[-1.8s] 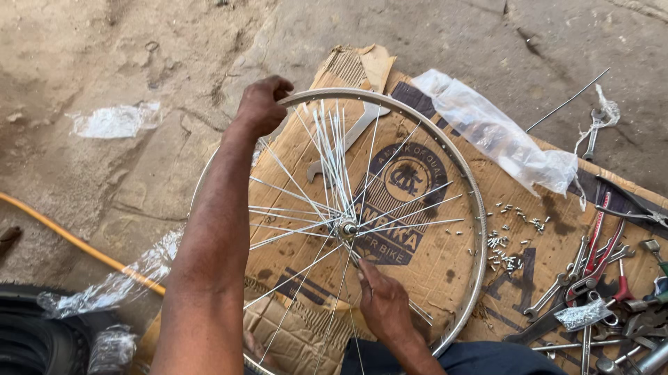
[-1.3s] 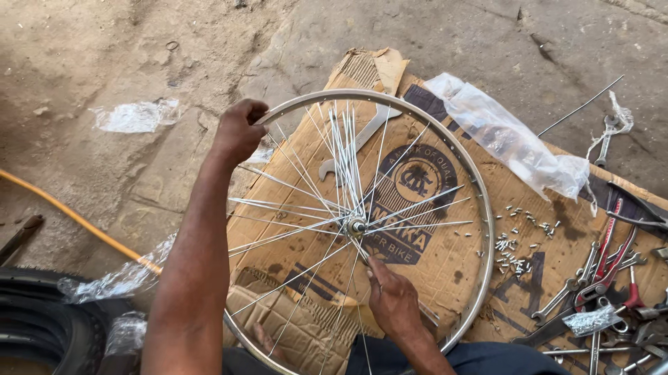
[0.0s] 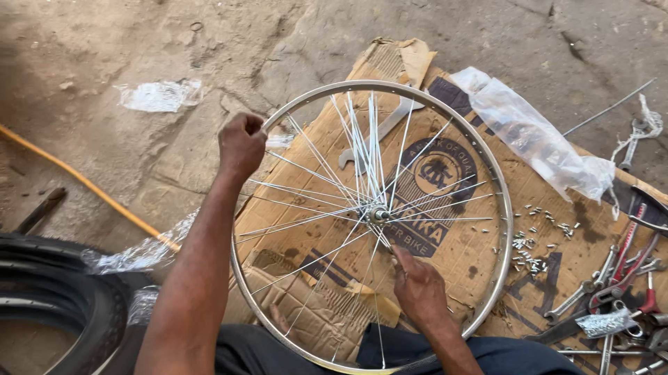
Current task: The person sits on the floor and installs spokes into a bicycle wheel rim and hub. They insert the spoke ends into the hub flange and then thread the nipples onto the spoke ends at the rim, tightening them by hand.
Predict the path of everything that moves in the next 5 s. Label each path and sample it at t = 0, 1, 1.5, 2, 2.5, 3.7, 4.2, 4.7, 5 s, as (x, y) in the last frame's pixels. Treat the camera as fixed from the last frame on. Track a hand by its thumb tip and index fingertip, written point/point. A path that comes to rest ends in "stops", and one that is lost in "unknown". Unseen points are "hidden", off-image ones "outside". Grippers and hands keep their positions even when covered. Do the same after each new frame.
silver bicycle wheel with hub and spokes: (374, 219) (380, 218) (382, 220) (376, 217) (375, 213) (382, 212) (379, 211) (380, 209) (384, 207)
left hand: (262, 132)/(260, 124) (260, 156)/(260, 140) (260, 155)/(259, 137) (248, 134)/(257, 138) (252, 131)/(258, 134) (253, 190)/(248, 181) (237, 176)/(244, 171) (252, 238)/(243, 224) (241, 220)/(247, 220)
right hand: (400, 266)/(395, 244) (402, 261)/(400, 244) (402, 260)/(402, 245) (401, 261)/(400, 243) (399, 256)/(399, 239) (408, 256)/(406, 239) (403, 253)/(403, 241) (403, 250)/(403, 239) (406, 250)/(407, 236)

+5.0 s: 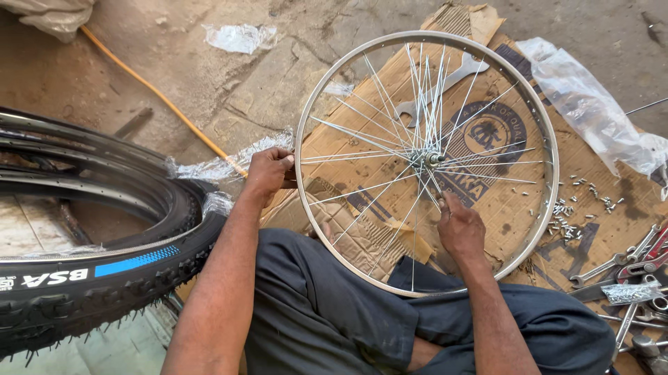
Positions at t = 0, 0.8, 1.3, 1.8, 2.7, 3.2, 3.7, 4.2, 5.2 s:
silver bicycle wheel with hub and spokes: (427, 160) (424, 158) (425, 159) (425, 158) (442, 155) stops
left hand: (293, 157)/(297, 159) (316, 194)/(294, 209) (310, 197)/(303, 213) (305, 203)/(313, 192) (320, 173)/(315, 172) (308, 177)/(313, 174) (306, 181)/(311, 179) (297, 182)/(305, 187) (322, 186)/(313, 177)
right hand: (443, 204)/(444, 193) (442, 202)/(442, 187) (443, 202)/(443, 191) (443, 200)/(445, 188) (452, 197)/(454, 185) stops

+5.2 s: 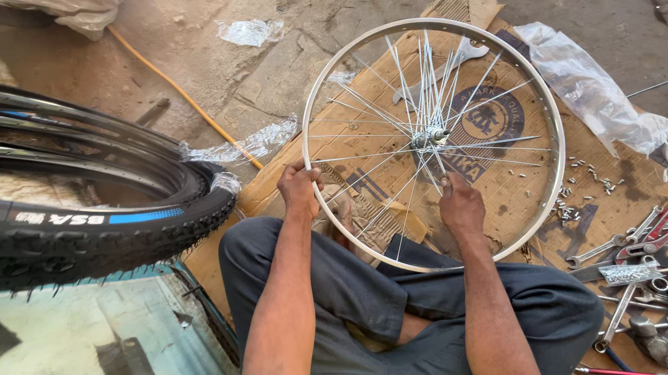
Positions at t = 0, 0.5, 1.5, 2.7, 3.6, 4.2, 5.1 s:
silver bicycle wheel with hub and spokes: (431, 142) (422, 145) (429, 141) (427, 138) (420, 140) (410, 136) (409, 140)
left hand: (317, 170)/(309, 161) (403, 231)/(413, 229) (411, 265)/(403, 260) (405, 246)/(393, 239) (428, 176)/(436, 178) (423, 172)/(424, 165) (420, 177)/(423, 173)
right hand: (445, 182)/(446, 176) (447, 199)/(443, 208) (437, 202)/(435, 214) (438, 202)/(441, 211) (442, 181)/(440, 180) (433, 134)/(432, 143) (455, 142)/(444, 135)

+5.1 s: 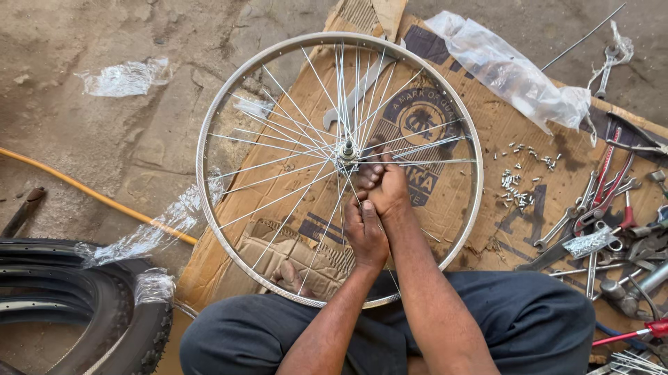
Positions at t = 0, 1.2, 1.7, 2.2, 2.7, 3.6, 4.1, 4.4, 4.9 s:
silver bicycle wheel with hub and spokes: (343, 162) (343, 161) (342, 166) (343, 150) (357, 155) (353, 158) stops
left hand: (367, 203)/(368, 195) (367, 187)/(378, 193) (371, 197)/(382, 202) (398, 257)/(391, 266) (425, 267)/(414, 267) (430, 259)/(423, 253) (430, 256)/(421, 252) (426, 255)/(417, 249) (431, 255)/(424, 249)
right hand: (388, 151)/(375, 146) (391, 232)/(389, 233) (396, 225)/(399, 240) (457, 234)/(450, 227) (443, 308)/(434, 296) (434, 287)/(439, 277) (441, 288)/(440, 279) (426, 282)/(432, 278) (435, 281)/(445, 278)

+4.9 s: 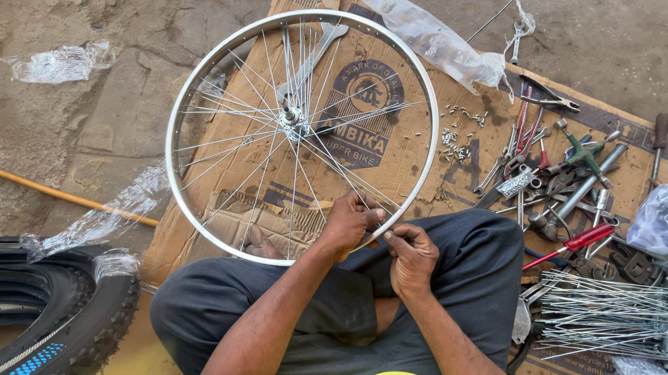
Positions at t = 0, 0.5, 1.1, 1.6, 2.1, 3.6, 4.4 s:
left hand: (382, 210)/(375, 206) (384, 207)/(376, 206) (382, 205)/(374, 206) (379, 211)/(366, 204) (387, 214)/(382, 216) (378, 217)/(373, 214) (373, 220)/(363, 227)
right hand: (388, 234)/(396, 230) (386, 231)/(394, 225) (388, 230)/(389, 225) (384, 226)/(387, 220) (386, 226)/(385, 222) (425, 199)/(422, 193) (418, 201)/(418, 195)

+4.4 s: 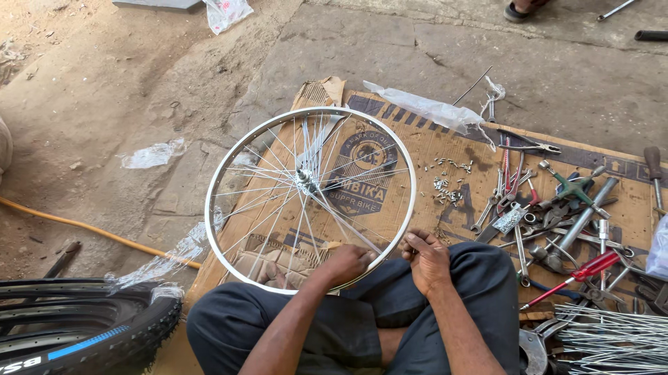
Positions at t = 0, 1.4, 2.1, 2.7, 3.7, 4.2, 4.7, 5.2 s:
left hand: (373, 254)/(367, 263) (376, 245)/(369, 244) (375, 243)/(369, 243) (374, 240)/(368, 241) (376, 241)/(370, 244) (376, 245)/(372, 248) (375, 242)/(369, 253) (377, 245)/(378, 246)
right hand: (410, 236)/(411, 231) (382, 260)/(384, 257) (380, 262)/(384, 260) (378, 260)/(381, 259) (379, 260)/(380, 256) stops

